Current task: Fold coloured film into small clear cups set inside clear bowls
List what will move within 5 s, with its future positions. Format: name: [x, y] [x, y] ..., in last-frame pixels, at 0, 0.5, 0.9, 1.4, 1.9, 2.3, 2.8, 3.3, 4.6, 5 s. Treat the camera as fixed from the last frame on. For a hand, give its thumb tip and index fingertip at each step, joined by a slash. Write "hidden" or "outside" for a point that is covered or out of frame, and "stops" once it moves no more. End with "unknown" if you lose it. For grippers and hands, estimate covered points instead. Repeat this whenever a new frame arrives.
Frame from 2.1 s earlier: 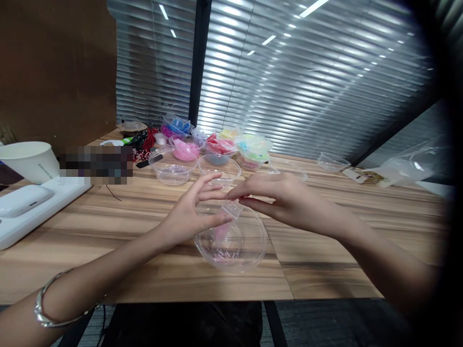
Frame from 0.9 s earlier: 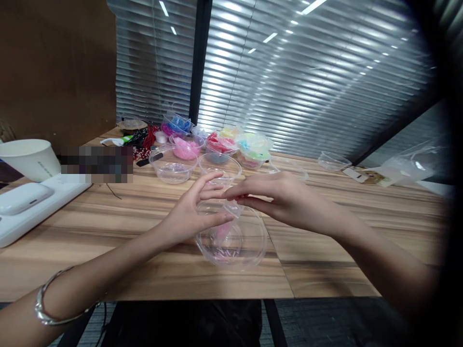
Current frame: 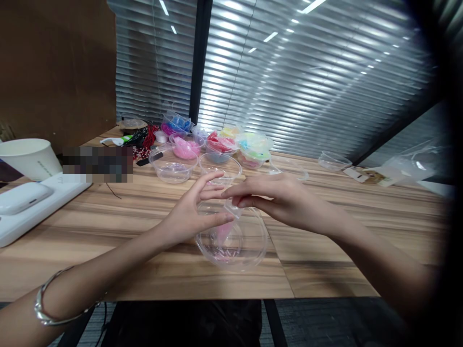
small clear bag of pink beads: [226, 223] [226, 223] [226, 222] [226, 222] [227, 219] [225, 218] [224, 217] [225, 219] [226, 220] [221, 212]
left hand: [234, 220]/[226, 173] [233, 220]/[226, 173] [233, 220]/[226, 174] [234, 218]/[225, 173] [233, 215]/[223, 173] [234, 210]/[222, 172] [231, 208]/[220, 173] [232, 210]/[221, 173] [232, 220]/[227, 176] [228, 209]/[217, 169]
right hand: [242, 203]/[220, 198] [244, 202]/[219, 203] [239, 201]/[222, 201] [238, 203]/[222, 197] [236, 196]/[220, 193] [238, 194]/[220, 189] [238, 195]/[225, 186] [236, 195]/[224, 187] [252, 190]/[231, 189] [261, 228]/[254, 255]

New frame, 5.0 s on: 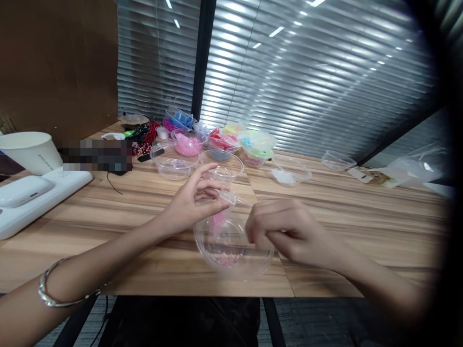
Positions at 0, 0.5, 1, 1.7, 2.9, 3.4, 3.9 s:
small clear bag of pink beads: [221, 209] [218, 211] [218, 210] [221, 208] [214, 210] [212, 200] [216, 206]
clear plastic bowl: [234, 245] [229, 240] [228, 239] [230, 235] [228, 235] [227, 221] [227, 221]
left hand: [229, 207]/[219, 167] [226, 203]/[215, 161] [226, 204]/[214, 159] [229, 208]/[216, 159] [225, 208]/[219, 165] [216, 197]/[214, 161] [220, 205]/[219, 165]
right hand: [263, 227]/[254, 253] [237, 247]/[209, 259] [233, 254]/[220, 270] [242, 253]/[218, 258] [226, 268]/[225, 268] [227, 214]/[227, 215] [227, 190]/[220, 194]

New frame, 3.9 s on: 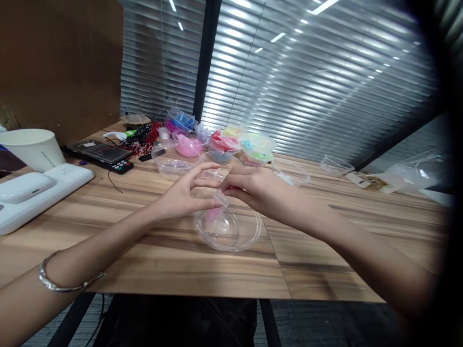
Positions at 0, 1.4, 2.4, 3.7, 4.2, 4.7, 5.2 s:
small clear bag of pink beads: [216, 207] [218, 209] [216, 198] [213, 197] [213, 197] [216, 198] [220, 196]
clear plastic bowl: [229, 221] [229, 221] [224, 216] hidden hidden [225, 216] [224, 211]
left hand: [221, 206]/[220, 167] [223, 206]/[221, 167] [222, 207]/[227, 175] [225, 207]/[227, 173] [221, 202]/[222, 171] [225, 204]/[228, 177] [222, 201]/[229, 180]
right hand: [227, 191]/[221, 195] [226, 193]/[219, 194] [237, 218]/[226, 212] unknown

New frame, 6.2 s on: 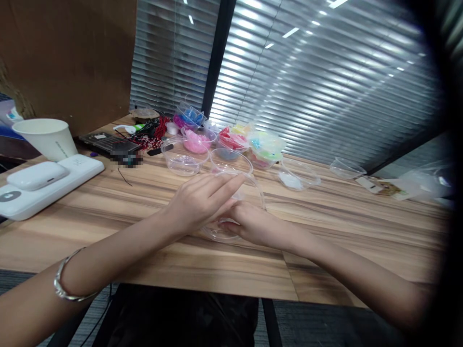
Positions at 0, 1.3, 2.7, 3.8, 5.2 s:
small clear bag of pink beads: hidden [227, 193] [227, 194] [230, 193] [227, 210]
clear plastic bowl: [232, 207] [230, 209] [231, 209] hidden [243, 220]
left hand: [236, 200]/[244, 179] [232, 195]/[237, 169] [234, 198]/[236, 173] stops
right hand: [221, 223]/[210, 225] [221, 224]/[212, 226] [225, 229]/[224, 241] unknown

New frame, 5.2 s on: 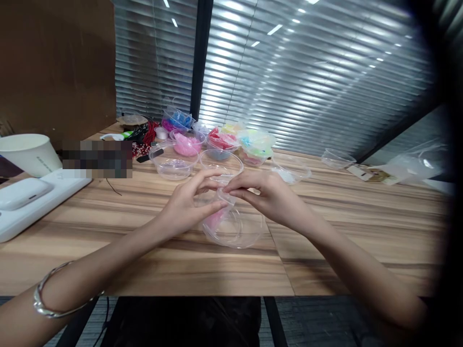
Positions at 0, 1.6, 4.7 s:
small clear bag of pink beads: [217, 212] [312, 222] [260, 279]
left hand: [226, 205]/[224, 174] [288, 205]/[282, 183] [220, 218]/[225, 185]
right hand: [232, 193]/[224, 194] [328, 230]/[319, 222] [274, 277]/[264, 267]

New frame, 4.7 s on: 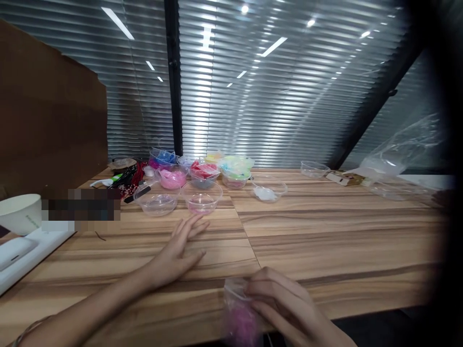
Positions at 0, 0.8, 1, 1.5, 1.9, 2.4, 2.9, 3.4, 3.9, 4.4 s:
small clear bag of pink beads: [241, 313] [233, 230] [233, 216] [239, 210] [242, 199] [243, 187] [237, 166] [179, 161] [184, 167] hidden
clear plastic bowl with lilac beads: [157, 200] [157, 200] [157, 200] [157, 200] [158, 203] [155, 202] [167, 223] [174, 239] [175, 237] [178, 233]
left hand: [203, 249]/[205, 215] [148, 193]/[153, 188] [143, 191]/[148, 188] [150, 195]/[153, 188] [160, 199]/[158, 198] [173, 208]/[164, 213] [181, 238]/[190, 239] [187, 264]/[200, 262] [187, 263]/[196, 262] [189, 256]/[195, 255]
right hand: [256, 309]/[243, 298] [239, 214]/[233, 202] [237, 204]/[235, 195] [247, 201]/[236, 196] [246, 189]/[236, 184] [241, 175]/[242, 172] [241, 156]/[241, 154] [190, 154]/[183, 143] [186, 171]/[183, 161] [250, 159]/[251, 154]

